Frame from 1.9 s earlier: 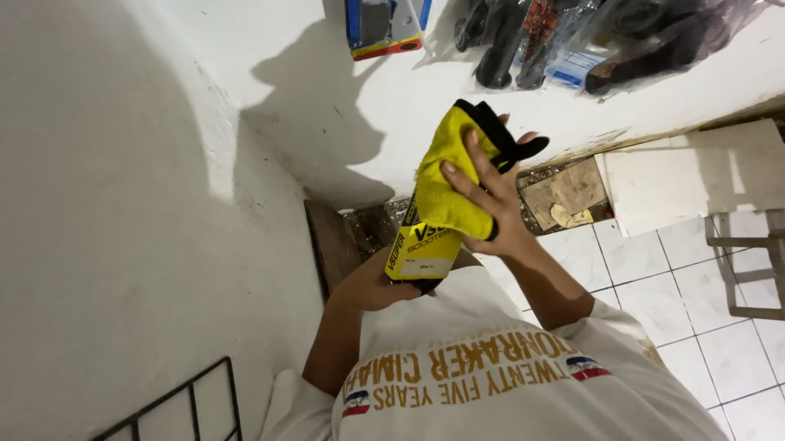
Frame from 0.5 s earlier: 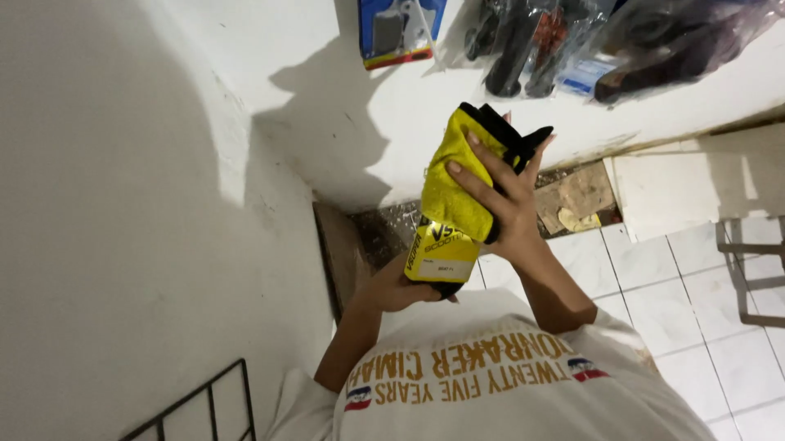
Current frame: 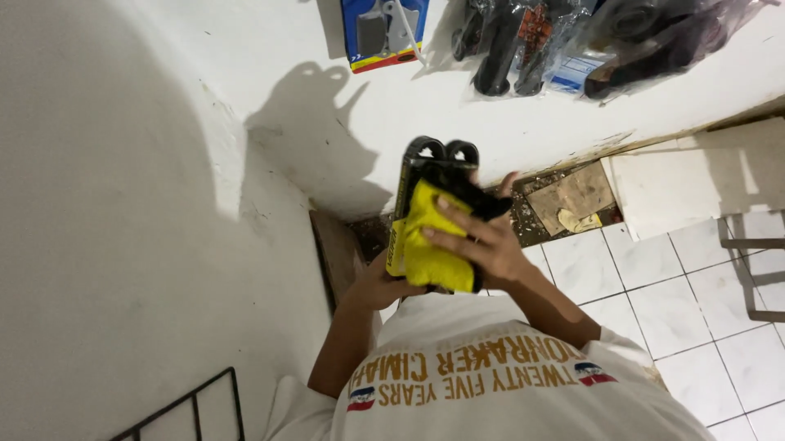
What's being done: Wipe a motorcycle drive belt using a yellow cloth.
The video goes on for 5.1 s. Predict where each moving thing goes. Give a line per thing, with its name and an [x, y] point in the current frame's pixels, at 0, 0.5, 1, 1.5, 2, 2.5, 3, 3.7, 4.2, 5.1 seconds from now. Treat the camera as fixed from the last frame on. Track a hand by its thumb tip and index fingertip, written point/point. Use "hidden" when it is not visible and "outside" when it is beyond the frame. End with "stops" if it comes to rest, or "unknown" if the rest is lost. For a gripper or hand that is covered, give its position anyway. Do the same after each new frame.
black drive belt in yellow sleeve: [432, 214] [436, 225] [434, 222] [428, 217] [441, 197] [433, 190] [425, 193] [421, 212] [431, 224] [439, 234]
yellow cloth with black trim: [446, 230] [454, 208] [466, 194] [442, 224] [446, 219] [438, 210] [453, 187] [427, 231] [448, 200] [455, 191]
left hand: [424, 288]/[425, 251] [427, 297]/[440, 265] [426, 295]/[439, 256] [422, 291]/[434, 248] [435, 274]/[451, 229] [425, 268]/[428, 231] [426, 267]/[434, 235] [416, 291]/[427, 262] [419, 294]/[431, 265] [426, 302]/[441, 268]
right hand: [433, 237]/[425, 221] [432, 225]/[433, 209] [442, 224]/[440, 196] [438, 249]/[431, 214] [439, 231]/[430, 210] [428, 236]/[424, 203] [433, 218]/[431, 192] [423, 234]/[411, 225] [429, 246]/[429, 200] [432, 238]/[429, 199]

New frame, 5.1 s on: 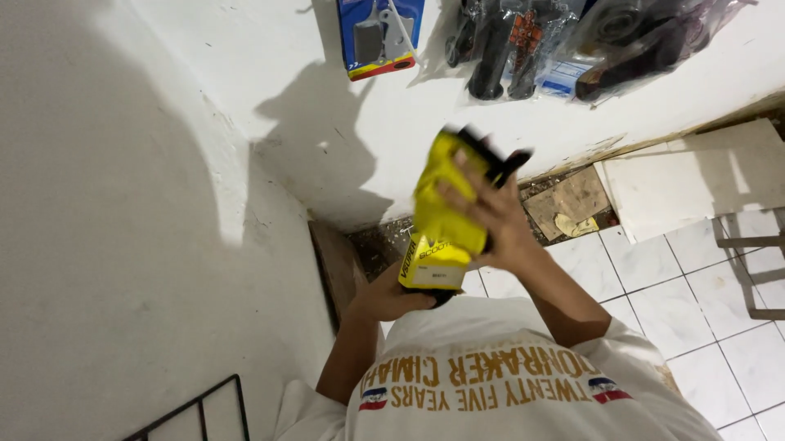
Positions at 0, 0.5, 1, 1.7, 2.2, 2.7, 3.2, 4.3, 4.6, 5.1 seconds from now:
black drive belt in yellow sleeve: [442, 236] [445, 236] [445, 233] [431, 225] [422, 229] [422, 226] [422, 227] [446, 235] [446, 228] [453, 237]
yellow cloth with black trim: [456, 191] [478, 167] [475, 170] [453, 208] [464, 198] [458, 223] [468, 215] [503, 175] [442, 243] [441, 255]
left hand: [431, 305]/[444, 270] [432, 310]/[445, 277] [435, 307]/[448, 274] [425, 297]/[432, 257] [416, 299]/[427, 258] [408, 297]/[414, 256] [410, 299]/[420, 257] [426, 307]/[439, 266] stops
right hand: [435, 239]/[431, 199] [443, 237]/[453, 170] [453, 213]/[460, 158] [440, 221]/[429, 207] [437, 236]/[433, 208] [450, 242]/[446, 212] [460, 233]/[454, 214] [468, 221]/[480, 178] [438, 265]/[428, 229] [433, 254]/[423, 248]

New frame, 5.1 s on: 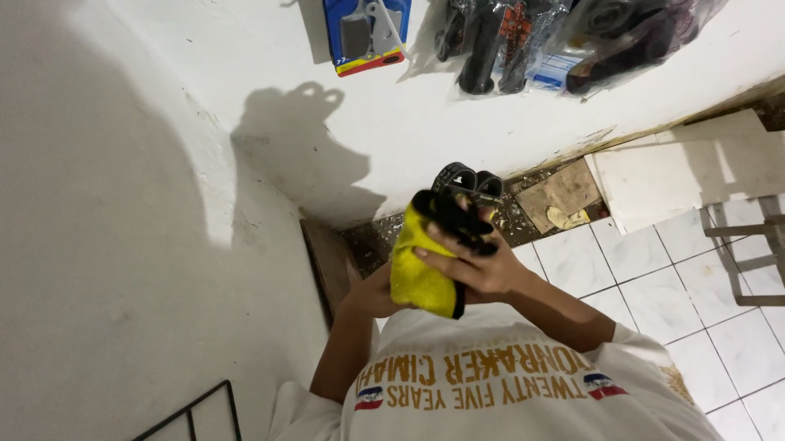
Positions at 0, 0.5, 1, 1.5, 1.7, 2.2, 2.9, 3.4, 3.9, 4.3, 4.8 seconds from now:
black drive belt in yellow sleeve: [445, 235] [445, 231] [439, 237] [453, 249] [444, 227] [386, 232] [419, 240] [424, 252] [424, 248] stops
yellow cloth with black trim: [433, 254] [436, 239] [455, 206] [483, 183] [490, 167] [452, 197] [427, 241] [454, 202] [443, 206] [460, 200] [450, 212]
left hand: [424, 302]/[432, 262] [428, 302]/[438, 272] [425, 306]/[436, 267] [410, 290]/[416, 249] [391, 269]/[399, 229] [371, 263]/[397, 219] [393, 246]/[414, 236] [387, 249]/[416, 235] [390, 242]/[414, 232] [392, 245]/[419, 237] [395, 242]/[427, 236]
right hand: [425, 253]/[415, 247] [455, 227]/[430, 211] [441, 237]/[442, 198] [500, 213]/[490, 183] [510, 184]/[478, 178] [481, 191]/[437, 181] [415, 245]/[403, 238] [425, 237]/[433, 199] [416, 232]/[425, 196] [433, 232]/[445, 191] [431, 220]/[432, 203]

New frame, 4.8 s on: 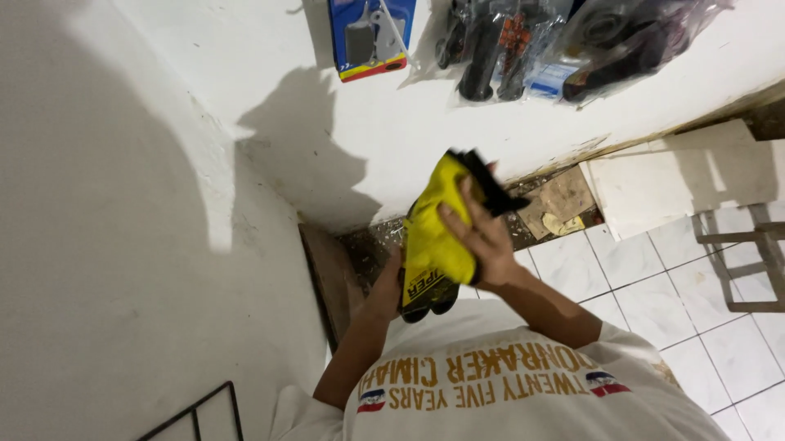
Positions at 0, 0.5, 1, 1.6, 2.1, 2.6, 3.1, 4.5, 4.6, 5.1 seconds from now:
black drive belt in yellow sleeve: [429, 255] [434, 252] [426, 248] [410, 237] [426, 257] [431, 257] [420, 240] [436, 244] [444, 256] [446, 260]
yellow cloth with black trim: [451, 217] [463, 206] [453, 218] [438, 261] [479, 217] [486, 227] [453, 243] [446, 257] [448, 237] [454, 237]
left hand: [394, 247]/[426, 242] [402, 254]/[432, 249] [392, 248]/[422, 241] [372, 238]/[403, 229] [394, 252]/[420, 250] [399, 252]/[423, 251] [387, 243]/[407, 233] [395, 242]/[430, 233] [409, 253]/[444, 254] [410, 257]/[441, 248]
right hand: [432, 225]/[434, 208] [437, 231]/[454, 192] [431, 244]/[449, 208] [429, 260]/[427, 243] [449, 249]/[471, 207] [457, 248]/[480, 217] [433, 260]/[439, 240] [438, 287]/[434, 254] [447, 274]/[451, 239] [440, 272]/[445, 274]

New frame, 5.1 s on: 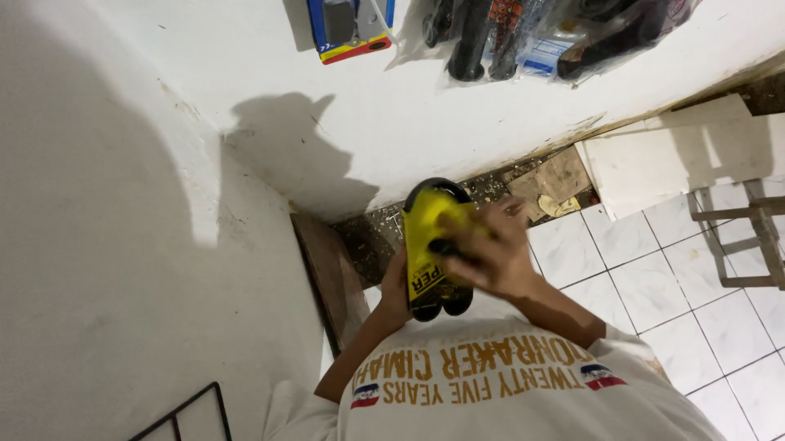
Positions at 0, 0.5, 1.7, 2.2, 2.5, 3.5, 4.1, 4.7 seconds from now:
yellow cloth with black trim: [442, 227] [445, 210] [411, 235] [450, 201] [415, 243] [459, 201] [481, 192] [466, 204]
left hand: [400, 247]/[431, 237] [400, 252]/[426, 244] [395, 254]/[419, 246] [401, 251]/[429, 244] [388, 249]/[415, 239] stops
right hand: [428, 262]/[432, 264] [434, 251]/[434, 218] [416, 263]/[410, 232] [440, 240]/[439, 215] [415, 265]/[415, 246] [450, 234]/[459, 206] [472, 216]/[480, 195] [476, 210]/[477, 202]

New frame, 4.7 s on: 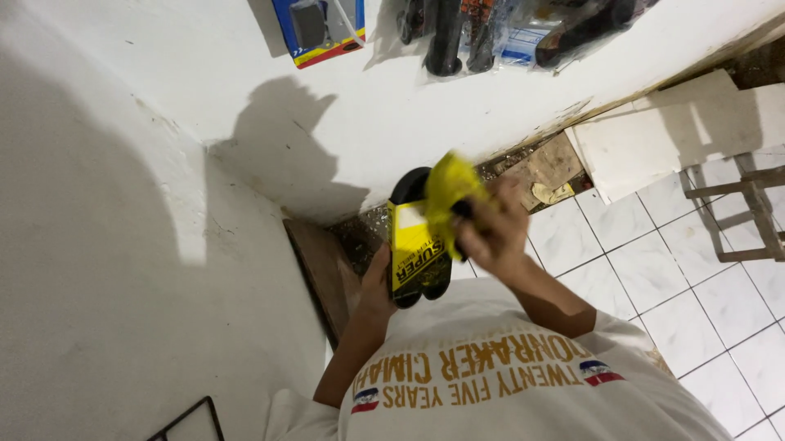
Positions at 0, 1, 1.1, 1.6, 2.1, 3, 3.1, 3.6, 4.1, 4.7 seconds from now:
black drive belt in yellow sleeve: [418, 239] [402, 223] [399, 222] [401, 225] [394, 218] [386, 219] stops
yellow cloth with black trim: [453, 201] [420, 238] [399, 268] [398, 271] [385, 287] [397, 299] [404, 289] [403, 272] [399, 277] [405, 250]
left hand: [382, 246]/[411, 235] [366, 238]/[394, 227] [362, 237]/[389, 225] [363, 239]/[394, 225] [361, 236]/[390, 220] [352, 231]/[382, 216] [350, 232]/[380, 215] [348, 232]/[378, 213] [345, 231]/[384, 211] [345, 232]/[378, 213]
right hand: [463, 206]/[464, 198] [423, 248]/[427, 236] [405, 286]/[397, 266] [409, 291]/[395, 273] [402, 306]/[382, 291] [412, 304]/[395, 291] [420, 306]/[399, 297] [416, 303]/[396, 286] [412, 303]/[392, 286] [411, 284]/[400, 259]

